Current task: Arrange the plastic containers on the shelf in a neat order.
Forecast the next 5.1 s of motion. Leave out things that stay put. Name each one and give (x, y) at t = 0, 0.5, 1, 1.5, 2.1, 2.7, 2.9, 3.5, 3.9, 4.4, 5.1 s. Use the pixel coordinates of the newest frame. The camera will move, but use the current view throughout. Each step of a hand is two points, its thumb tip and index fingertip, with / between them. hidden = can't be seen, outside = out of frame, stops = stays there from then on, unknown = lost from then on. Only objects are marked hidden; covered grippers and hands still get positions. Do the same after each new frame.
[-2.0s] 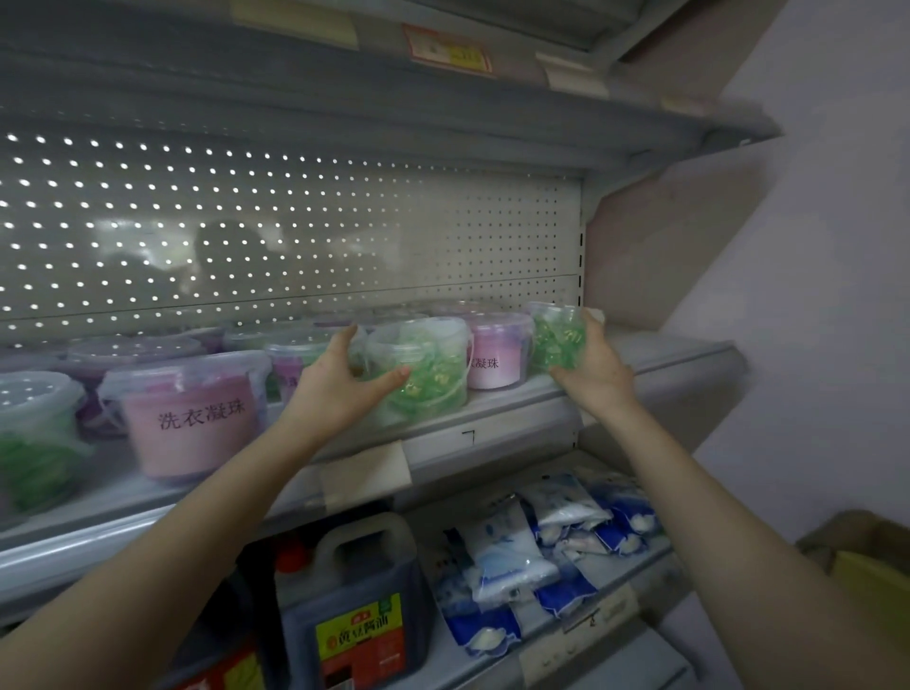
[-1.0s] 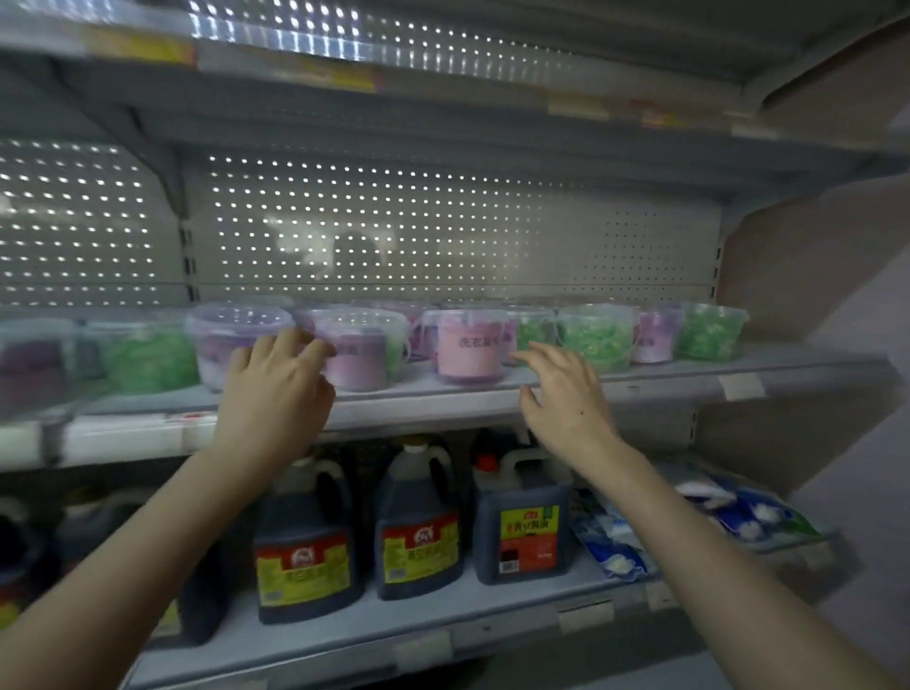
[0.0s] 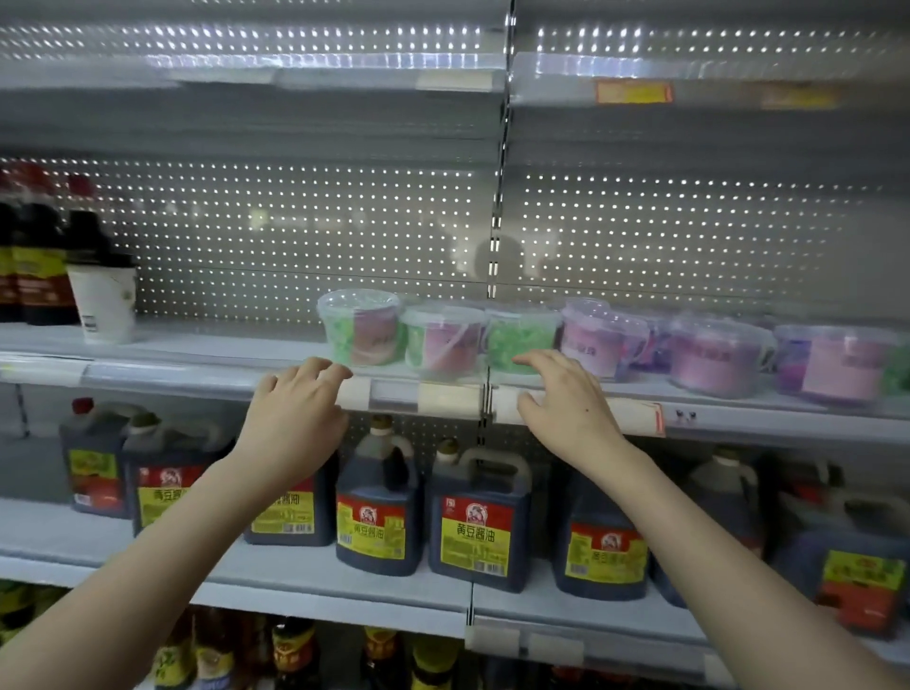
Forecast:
green pod tub with pink label: (360, 327) (361, 323) (319, 323) (256, 318) (300, 313) (317, 306) (314, 305) (287, 285) stops
green pod tub with pink label: (444, 340) (438, 339) (411, 337) (331, 330) (351, 323) (353, 317) (352, 316) (288, 313) (267, 308) stops
green pod tub with pink label: hidden hidden (394, 307) (394, 307) (394, 307) (394, 307) (394, 307) (394, 307) (394, 307) (374, 309) (327, 297)
left hand: (335, 401)/(345, 359) (358, 340)/(348, 291) (332, 331)/(325, 295) (268, 326)/(267, 295) (305, 316)/(310, 291) (318, 310)/(323, 293) (307, 305)/(317, 281) (242, 309)/(251, 297) (229, 313)/(239, 301) (277, 312)/(286, 287) (280, 307)/(290, 283)
right hand: (523, 388)/(508, 351) (426, 343)/(447, 301) (393, 333)/(414, 306) (313, 325)/(335, 300) (348, 321)/(365, 298) (354, 317)/(371, 297) (355, 317)/(371, 298) (300, 312)/(313, 293) (272, 302)/(294, 292) (399, 303)/(393, 288) (349, 294)/(355, 289)

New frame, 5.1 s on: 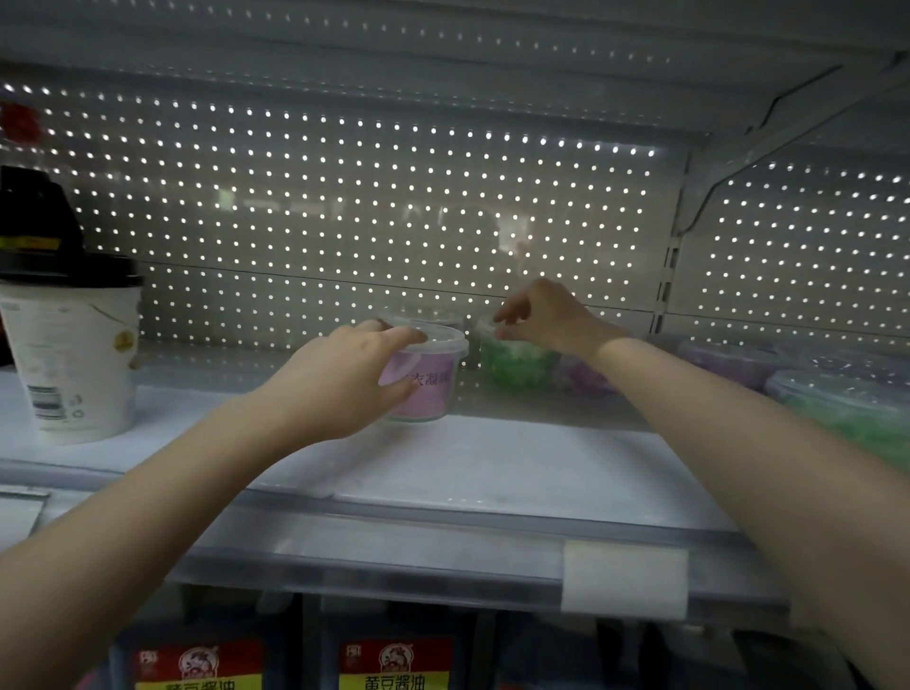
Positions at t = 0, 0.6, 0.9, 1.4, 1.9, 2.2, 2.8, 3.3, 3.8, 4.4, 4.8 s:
green pod tub with pink label: (518, 356) (524, 354) (517, 353) (495, 342) (534, 364) (534, 364) (534, 364) (534, 364) hidden hidden hidden
purple pod tub with pink label: (590, 370) (590, 370) (590, 370) (590, 370) (623, 363) (615, 351) (518, 374) (531, 378) stops
clear tub of green laundry pods: (846, 415) (846, 415) (846, 415) (846, 415) (846, 415) (846, 415) (846, 415) (846, 415) (864, 447) (682, 403) (613, 372)
left hand: (423, 369)/(430, 321) (418, 369)/(430, 320) (417, 369)/(431, 320) (417, 370)/(431, 315) (423, 373)/(433, 319) (421, 372)/(431, 320) (428, 379)/(433, 322) (484, 394)/(494, 346) (617, 425)/(622, 377) (563, 395)/(574, 342) (540, 389)/(562, 330)
right hand: (493, 333)/(497, 324) (513, 349)/(514, 322) (543, 347)/(524, 334) (495, 342)/(505, 323) (608, 399)/(591, 321) (602, 365)/(607, 321) (513, 378)/(539, 340) (588, 382)/(610, 333) (892, 427)/(869, 399) (696, 396)/(693, 363) (616, 360)/(620, 345)

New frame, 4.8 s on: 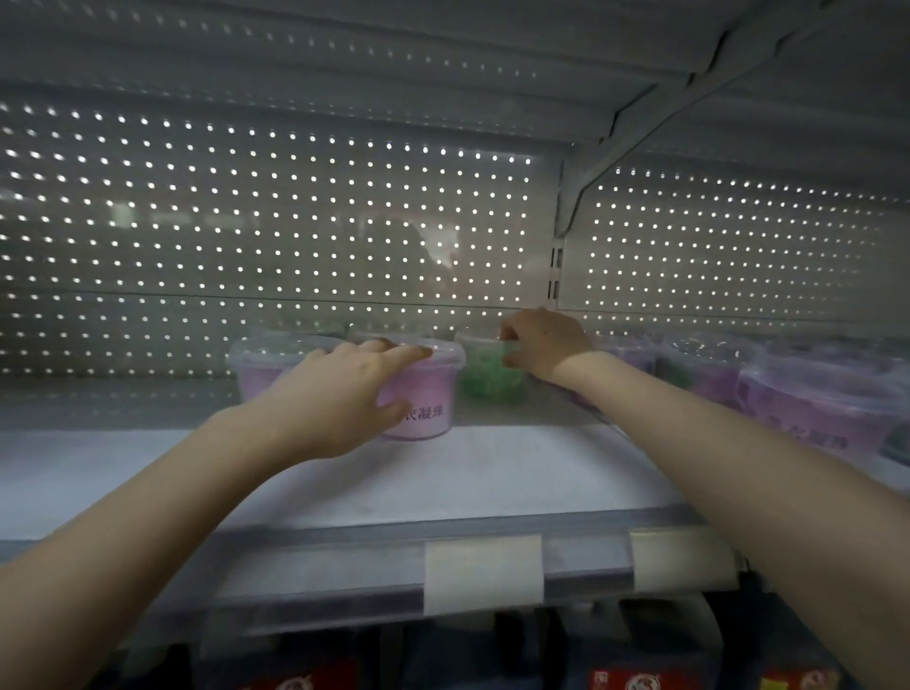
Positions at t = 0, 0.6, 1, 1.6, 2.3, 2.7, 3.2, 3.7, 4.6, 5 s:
purple pod tub with pink label: (619, 367) (619, 367) (608, 373) (547, 384) (509, 389) (547, 384) stops
purple pod tub with pink label: (822, 408) (822, 408) (822, 408) (822, 408) (822, 408) (830, 422) (759, 428) (623, 389) (596, 367) (596, 367)
green pod tub with pink label: (700, 366) (700, 366) (700, 366) (700, 366) (700, 366) (700, 366) (700, 366) (700, 366) (700, 366) (684, 389)
left hand: (413, 392)/(434, 332) (436, 410)/(441, 333) (481, 416)/(482, 342) (467, 408)/(473, 340) (498, 431)/(503, 363) (642, 448)/(635, 377) (635, 430)/(614, 367) (563, 392)/(553, 335) (574, 387)/(571, 337) (611, 391)/(599, 339)
right hand: (503, 357)/(506, 342) (508, 357)/(504, 328) (637, 367)/(615, 332) (585, 361)/(567, 363) (554, 379)/(553, 344) (828, 432)/(818, 369) (788, 413)/(763, 387) (645, 374)/(639, 365) (623, 348)/(612, 327) (685, 373)/(689, 370)

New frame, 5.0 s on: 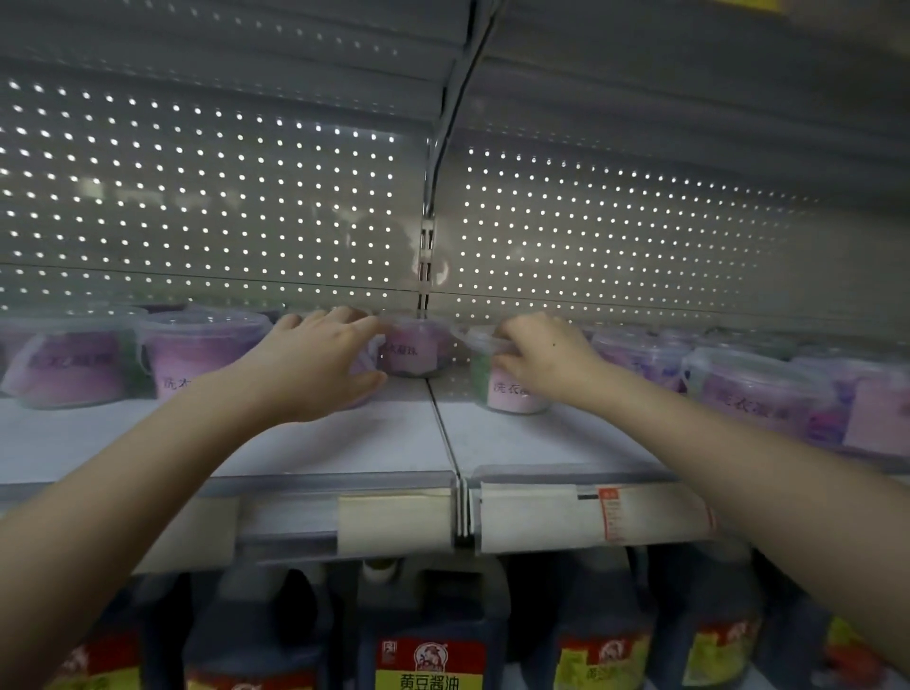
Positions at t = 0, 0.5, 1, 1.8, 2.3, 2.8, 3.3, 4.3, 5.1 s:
green pod tub with pink label: (512, 370) (428, 364) (444, 358) stops
purple pod tub with pink label: hidden (529, 345) (529, 348) (490, 348) stops
green pod tub with pink label: (756, 394) (756, 394) (756, 394) (756, 394) (756, 394) (739, 403) (632, 395) (550, 376) (551, 381)
left hand: (391, 365)/(397, 314) (360, 370)/(371, 321) (411, 356)/(417, 310) (416, 349)/(433, 321) (459, 364)/(465, 313) (559, 400)/(557, 355) (474, 382)/(476, 327) (453, 375)/(469, 328) (457, 373)/(473, 327)
right hand: (500, 352)/(509, 350) (416, 342)/(419, 337) (561, 339)/(553, 310) (498, 341)/(492, 336) (560, 340)/(551, 314) (736, 389)/(735, 370) (618, 369)/(625, 354) (533, 362)/(547, 346) (556, 376)/(561, 349)

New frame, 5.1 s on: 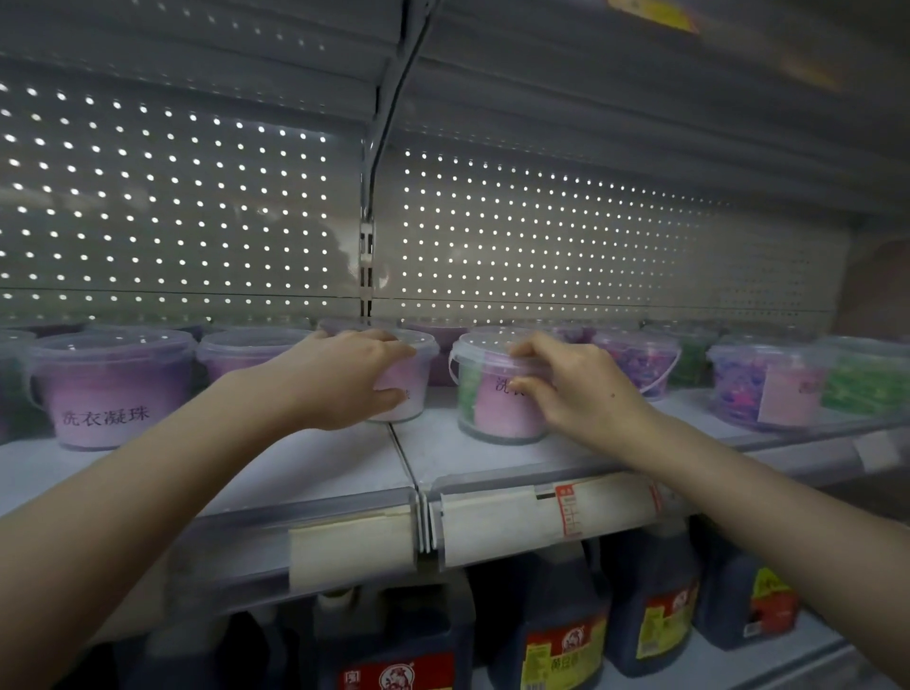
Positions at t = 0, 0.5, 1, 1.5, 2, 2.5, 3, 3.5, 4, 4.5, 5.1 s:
green pod tub with pink label: (503, 384) (581, 378) (640, 387) (626, 379) (621, 379) (612, 379) (633, 385) (679, 383) (706, 386) (703, 378) (703, 378)
multicolour pod tub with pink label: (585, 366) (585, 366) (541, 365) (520, 370) (509, 371) (509, 370) (524, 371) (524, 374) (519, 372) (510, 369) (510, 369)
purple pod tub with pink label: hidden hidden (662, 342) (662, 342) (662, 342) (662, 342) (662, 342) (662, 342) (662, 342) (569, 344) (532, 345)
left hand: (410, 383)/(424, 334) (478, 376)/(477, 331) (528, 366)/(538, 330) (449, 340)/(466, 325) (509, 345)/(507, 330) (494, 348)/(501, 330) (524, 343)/(528, 320) (551, 359)/(550, 332) (523, 363)/(522, 328) (478, 351)/(484, 318) (471, 359)/(480, 335)
right hand: (509, 380)/(512, 352) (601, 375)/(593, 348) (640, 377)/(633, 355) (618, 369)/(616, 349) (635, 384)/(621, 344) (616, 377)/(605, 350) (643, 381)/(636, 354) (687, 379)/(686, 359) (653, 369)/(649, 334) (562, 333)/(549, 319) (529, 334)/(525, 335)

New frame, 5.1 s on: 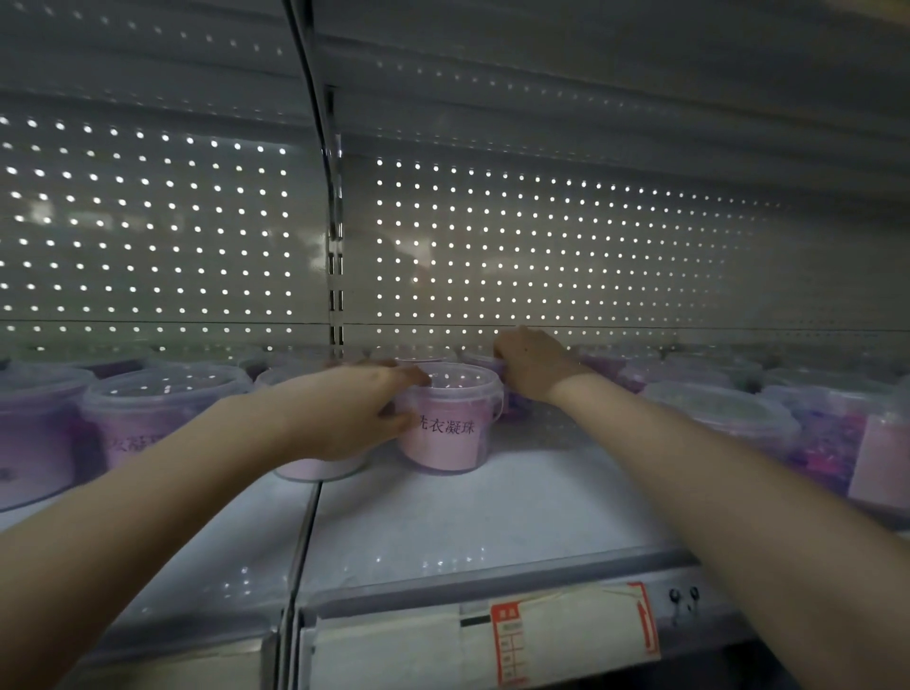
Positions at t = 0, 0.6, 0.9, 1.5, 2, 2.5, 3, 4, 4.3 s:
green pod tub with pink label: (718, 427) (718, 427) (711, 448) (554, 415) stops
multicolour pod tub with white handle: (706, 403) (706, 403) (706, 403) (706, 403) (706, 403) (684, 415) (656, 411) (634, 407) (634, 407)
left hand: (417, 406)/(437, 374) (464, 433)/(477, 365) (467, 440)/(479, 369) (458, 447)/(481, 368) (455, 438)/(478, 365) (497, 433)/(497, 362) (564, 425)/(564, 367) (546, 408)/(570, 378) (547, 405)/(571, 372)
right hand: (516, 366)/(508, 368) (575, 383)/(572, 353) (717, 468)/(693, 400) (567, 419)/(552, 379) (571, 411)/(567, 363) (678, 415)/(676, 392) (661, 401)/(649, 377) (587, 361)/(607, 369) (573, 360)/(594, 364)

